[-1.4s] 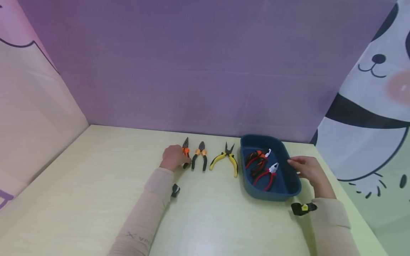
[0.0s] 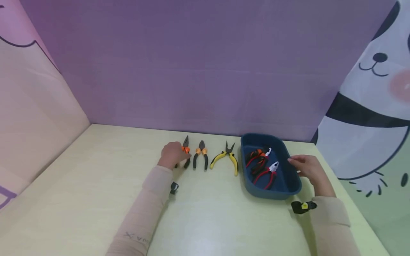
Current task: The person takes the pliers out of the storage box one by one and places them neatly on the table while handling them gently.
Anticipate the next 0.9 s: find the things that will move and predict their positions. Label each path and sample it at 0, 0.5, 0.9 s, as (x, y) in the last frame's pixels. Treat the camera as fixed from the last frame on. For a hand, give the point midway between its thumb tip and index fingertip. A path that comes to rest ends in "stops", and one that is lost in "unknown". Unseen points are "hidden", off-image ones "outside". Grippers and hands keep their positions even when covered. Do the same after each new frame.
left hand: (186, 156) (194, 153) (208, 154)

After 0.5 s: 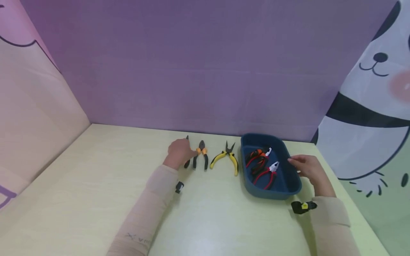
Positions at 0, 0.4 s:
left hand: (194, 153) (208, 154)

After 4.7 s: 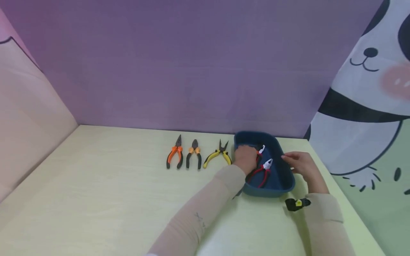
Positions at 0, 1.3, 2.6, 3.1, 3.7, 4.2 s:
black long-nose pliers with orange trim: hidden hidden (261, 149) (259, 148) (254, 146) (244, 146)
left hand: (254, 160) (257, 161) (260, 159) (259, 159) (252, 160) (242, 160)

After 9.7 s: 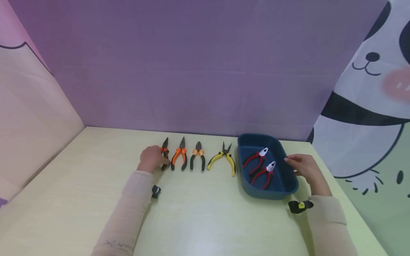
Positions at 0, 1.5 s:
left hand: (166, 161) (175, 154)

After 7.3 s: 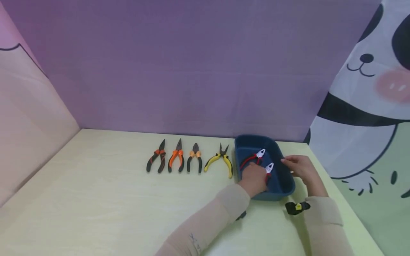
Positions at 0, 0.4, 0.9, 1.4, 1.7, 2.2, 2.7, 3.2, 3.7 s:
red and black pliers with silver jaws: (268, 173) (269, 173) (268, 174) (267, 173) (269, 171) (269, 167) (266, 162) (254, 158) (240, 155)
left hand: (263, 184) (269, 183) (268, 184) (266, 182) (267, 180) (266, 177) (262, 174) (249, 171) (235, 168)

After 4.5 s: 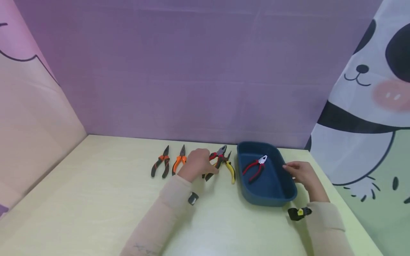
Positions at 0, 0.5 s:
red and black pliers with silver jaws: (217, 157) (203, 155)
left hand: (215, 169) (202, 166)

